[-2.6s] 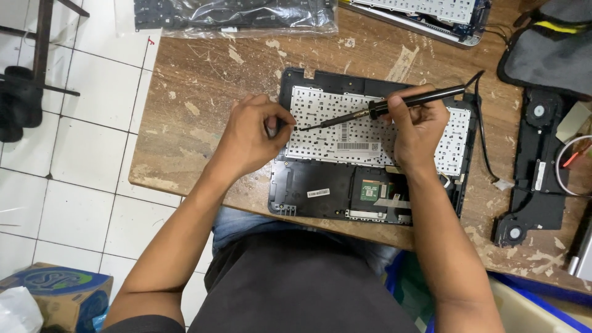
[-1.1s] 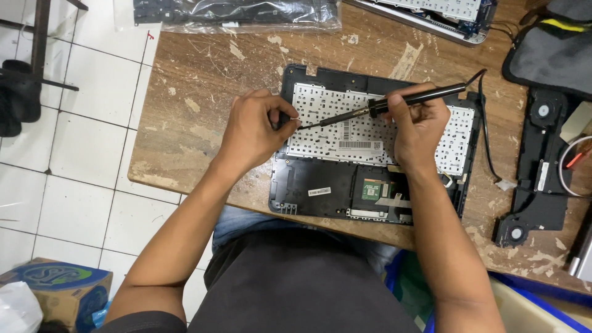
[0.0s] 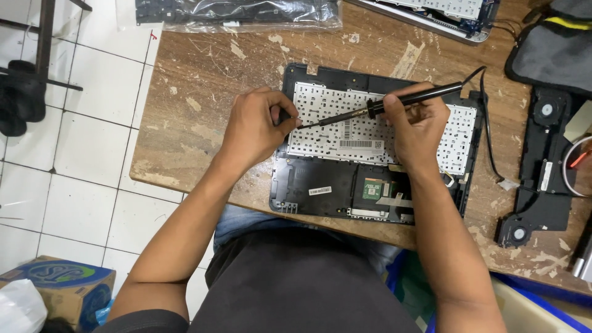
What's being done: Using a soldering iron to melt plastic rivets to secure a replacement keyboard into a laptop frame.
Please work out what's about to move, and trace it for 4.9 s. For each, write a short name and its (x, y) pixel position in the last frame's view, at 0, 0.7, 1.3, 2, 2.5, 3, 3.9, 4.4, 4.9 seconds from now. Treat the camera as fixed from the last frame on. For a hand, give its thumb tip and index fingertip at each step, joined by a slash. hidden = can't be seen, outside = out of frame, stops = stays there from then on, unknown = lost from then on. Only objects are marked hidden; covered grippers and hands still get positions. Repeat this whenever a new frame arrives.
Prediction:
black soldering iron: (378, 107) (378, 106) (378, 106) (382, 105) (383, 104) (386, 105) stops
left hand: (292, 126)/(295, 119) (292, 125)/(297, 117) (294, 126)/(298, 119) (292, 128)/(295, 121) (292, 129)/(293, 121) (291, 127)/(295, 120) (280, 108)/(282, 108) (298, 163)/(278, 141) (284, 153)/(274, 138)
right hand: (388, 93)/(391, 97) (386, 92)/(387, 96) (386, 92)/(388, 96) (392, 93)/(393, 95) (395, 92)/(394, 95) (396, 92)/(395, 97) (397, 94)/(395, 97) (399, 91)/(395, 96) (401, 90)/(398, 94)

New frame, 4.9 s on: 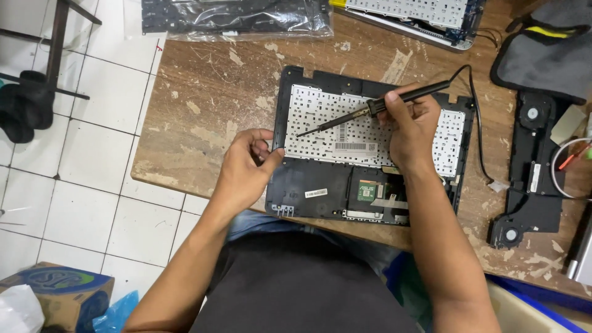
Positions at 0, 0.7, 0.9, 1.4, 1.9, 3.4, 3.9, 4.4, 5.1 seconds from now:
black soldering iron: (378, 105) (383, 107) (380, 109) (376, 111) (376, 112) (376, 111) (377, 111) (376, 112) (375, 131)
left hand: (278, 153)/(269, 139) (293, 144)/(291, 132) (293, 142)/(292, 131) (293, 142)/(293, 131) (292, 142)/(293, 130) (292, 141)/(292, 131) stops
right hand: (389, 93)/(387, 98) (396, 96)/(393, 96) (392, 99)/(391, 98) (387, 101)/(387, 99) (385, 100)/(385, 97) (382, 109)/(387, 99) (381, 109)/(387, 98) (384, 108)/(390, 97) (380, 130)/(392, 118)

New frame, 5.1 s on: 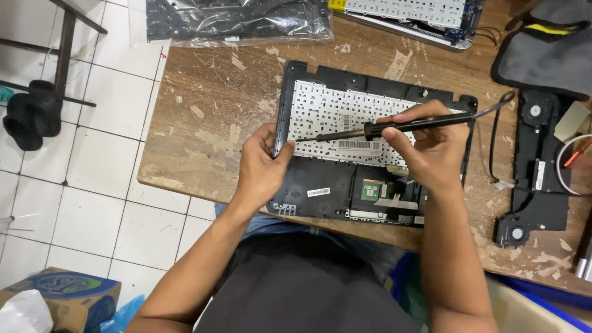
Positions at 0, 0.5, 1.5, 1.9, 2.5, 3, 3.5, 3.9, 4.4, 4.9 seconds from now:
black soldering iron: (376, 130) (377, 140) (382, 145) (381, 145) (379, 139) stops
left hand: (291, 142)/(290, 133) (293, 141)/(293, 128) stops
right hand: (382, 130)/(394, 118) (382, 137)/(397, 129) (394, 147)/(405, 143) (393, 145)/(404, 142) (390, 136)/(397, 133) (392, 131)/(393, 131) (391, 132)/(395, 131) stops

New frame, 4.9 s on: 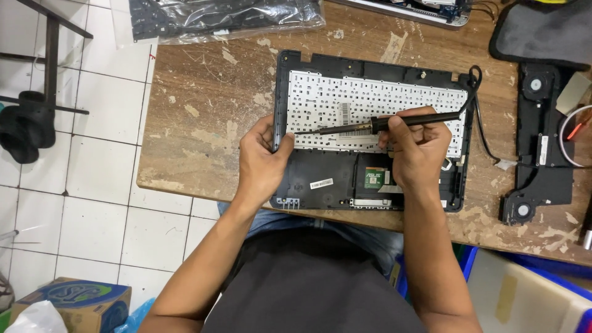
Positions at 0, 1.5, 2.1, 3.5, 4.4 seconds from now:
right hand: (394, 117)/(398, 117) (401, 109)/(406, 122) (396, 101)/(398, 117) (391, 115)/(397, 120) (389, 122)/(400, 118)

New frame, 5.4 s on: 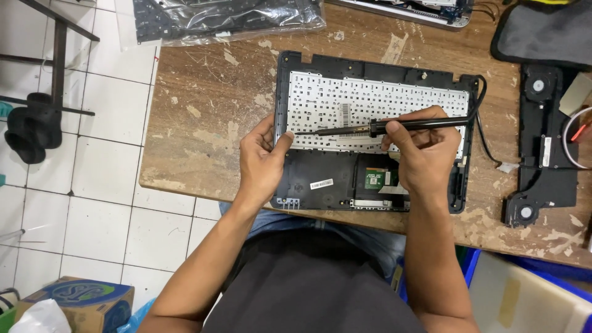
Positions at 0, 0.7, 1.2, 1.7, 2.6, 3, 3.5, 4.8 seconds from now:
black soldering iron: (381, 128) (380, 122) (379, 126) (380, 132) (392, 130) (405, 123) (408, 120) (413, 125)
right hand: (389, 121)/(401, 119) (387, 113)/(400, 117) (388, 117)/(401, 121) (387, 128)/(404, 126) (404, 125)/(419, 127) (419, 119)/(430, 121) (426, 115)/(432, 121) (431, 118)/(434, 123)

